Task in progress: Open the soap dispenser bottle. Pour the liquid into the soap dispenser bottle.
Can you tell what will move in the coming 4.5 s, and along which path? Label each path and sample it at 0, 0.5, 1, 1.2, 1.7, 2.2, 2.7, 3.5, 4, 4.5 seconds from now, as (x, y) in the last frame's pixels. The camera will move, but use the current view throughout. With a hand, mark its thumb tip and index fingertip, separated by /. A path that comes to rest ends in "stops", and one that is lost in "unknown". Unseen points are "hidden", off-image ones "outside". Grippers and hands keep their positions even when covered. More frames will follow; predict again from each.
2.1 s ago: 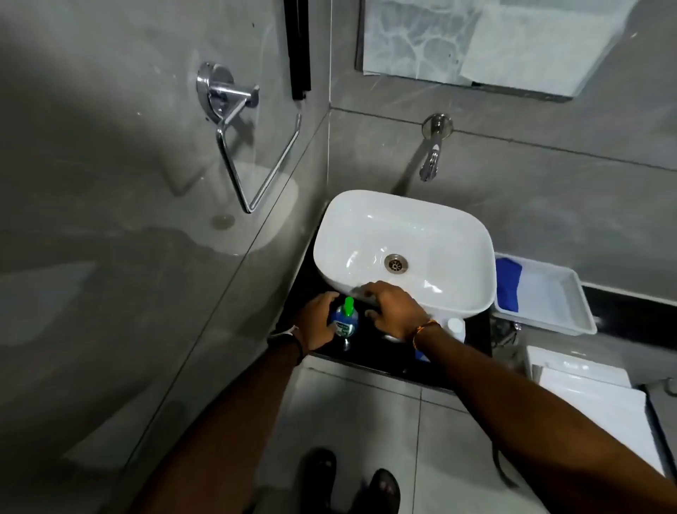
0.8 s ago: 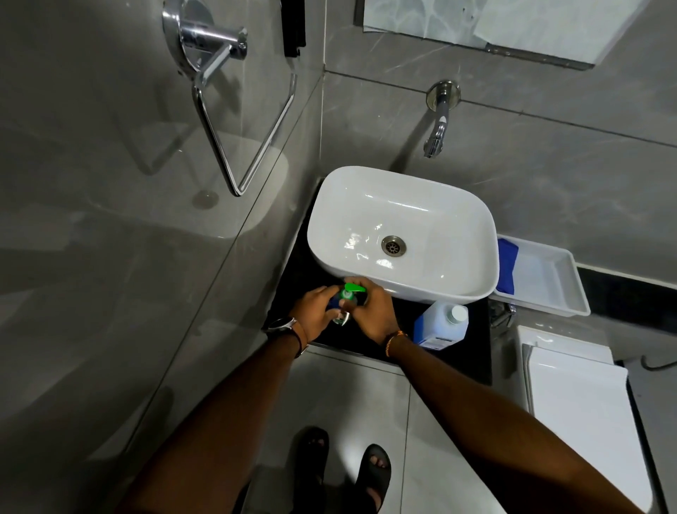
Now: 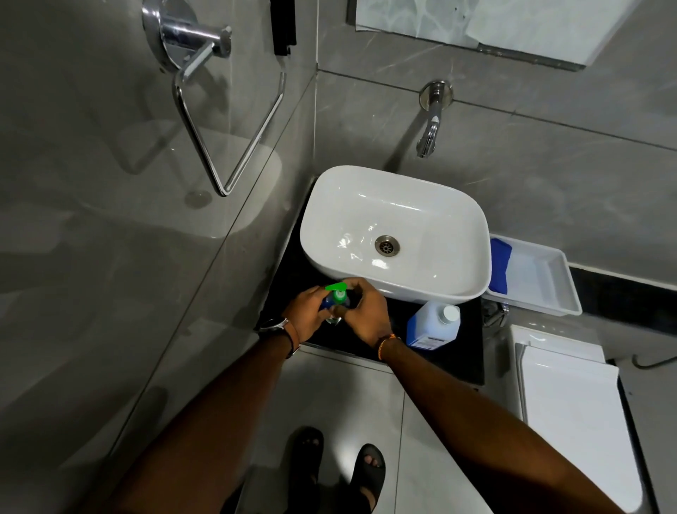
green pump cap with tube: (340, 291) (342, 291) (343, 281) (351, 263) (365, 283) (350, 297) (365, 311) stops
left hand: (331, 310)/(334, 290) (330, 312)/(333, 299) (332, 311)/(333, 296) (332, 312)/(335, 291) (332, 314)/(334, 289) (329, 316)/(330, 292) (319, 333)/(309, 316) (440, 330)/(435, 299) (448, 327)/(442, 308) (450, 317)/(444, 305)
right hand: (334, 310)/(343, 291) (328, 303)/(342, 292) (334, 294)/(340, 280) (342, 275)/(352, 263) (365, 293)/(361, 279) (367, 303)/(362, 305) (374, 336)/(368, 312) (446, 355)/(467, 320) (435, 338)/(452, 306) (434, 338)/(453, 306)

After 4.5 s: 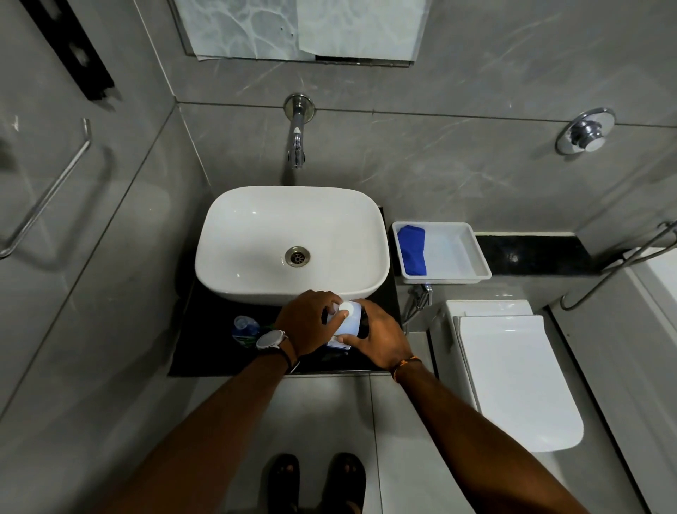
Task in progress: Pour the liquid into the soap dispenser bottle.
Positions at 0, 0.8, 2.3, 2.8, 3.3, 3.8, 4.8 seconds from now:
small blue soap dispenser bottle: (246, 330) (246, 330) (246, 330) (246, 330) (246, 331) (259, 336) (289, 324)
translucent refill bottle of blue soap: (346, 325) (342, 326) (338, 325) (333, 325) (332, 322) (319, 312) (328, 307)
small white screw cap: (345, 308) (339, 309) (307, 346) stops
left hand: (343, 314)/(339, 303) (351, 317)/(330, 306) (304, 351)/(309, 343) (270, 387)/(270, 373) (247, 348)/(237, 316) (261, 349)/(252, 324) (292, 338)/(286, 313)
right hand: (337, 337)/(354, 301) (333, 337)/(350, 302) (336, 339)/(351, 304) (329, 343)/(340, 307) (328, 338)/(341, 304) (311, 333)/(320, 293) (327, 330)/(321, 287)

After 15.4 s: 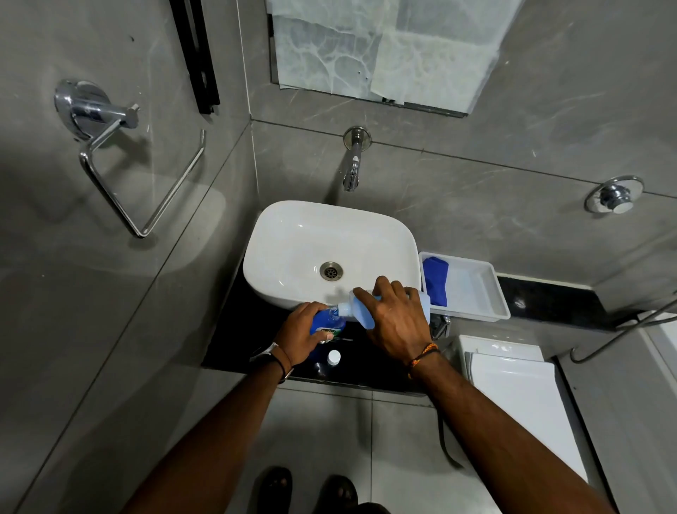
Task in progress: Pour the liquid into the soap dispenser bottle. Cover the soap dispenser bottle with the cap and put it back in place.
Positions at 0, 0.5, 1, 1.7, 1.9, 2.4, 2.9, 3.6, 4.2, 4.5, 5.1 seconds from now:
small blue soap dispenser bottle: (328, 321) (329, 320) (328, 320) (288, 338) (278, 342) (274, 339) stops
green pump cap with tube: hidden hidden hidden (306, 333) (306, 333) (306, 333) (306, 333) (293, 328) (298, 288) (275, 312) (270, 322)
translucent refill bottle of blue soap: (376, 308) (376, 308) (367, 311) (387, 339) stops
left hand: (328, 334)/(326, 311) (332, 333)/(327, 310) (330, 332)/(325, 310) (287, 351)/(286, 326) (279, 355)/(275, 331) (273, 351)/(269, 328) stops
right hand: (368, 331)/(361, 293) (370, 329)/(363, 291) (364, 331)/(366, 293) (384, 358)/(397, 325) (385, 360)/(396, 328) (390, 365)/(395, 328) (358, 410)/(361, 402) (303, 330)/(297, 322) (289, 297)/(295, 282) (271, 325)/(269, 311) (265, 341)/(274, 327)

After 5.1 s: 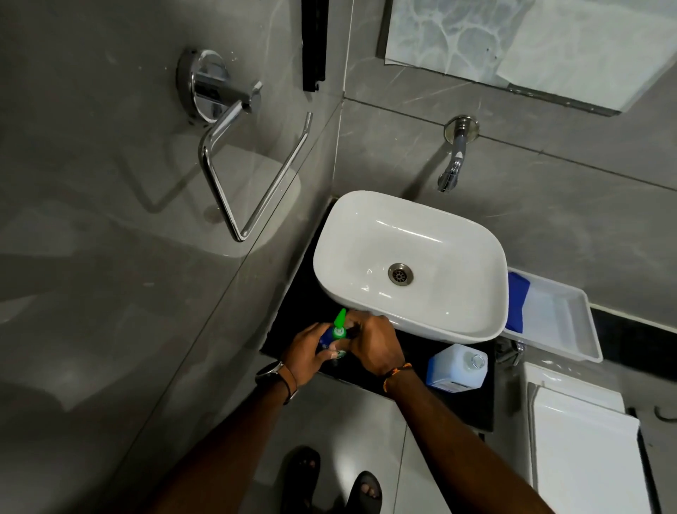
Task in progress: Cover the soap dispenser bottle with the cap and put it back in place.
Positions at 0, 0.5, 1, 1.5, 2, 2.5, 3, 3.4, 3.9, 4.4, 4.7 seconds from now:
small blue soap dispenser bottle: (332, 341) (333, 341) (332, 340) (331, 340) (331, 341) (332, 341) (331, 342) (316, 333) (300, 322) (290, 307) (289, 304)
green pump cap with tube: (338, 327) (342, 332) (343, 331) (343, 332) (343, 332) (343, 331) (341, 336) (320, 325) (307, 308) (295, 295) (293, 290)
left hand: (335, 352)/(335, 326) (331, 353)/(333, 327) (337, 354)/(333, 329) (336, 354)/(333, 330) (336, 354)/(333, 328) (336, 353)/(334, 328) (336, 353)/(333, 331) (319, 344)/(309, 316) (306, 327)/(296, 309) (296, 317)/(281, 303) (295, 314)/(285, 307)
right hand: (331, 347)/(342, 334) (336, 354)/(340, 325) (339, 349)/(347, 325) (337, 348)/(341, 327) (334, 346)/(337, 328) (337, 330)/(337, 314) (336, 323)/(342, 332) (336, 341)/(324, 313) (316, 312)/(299, 308) (303, 294)/(292, 282) (302, 290)/(288, 277)

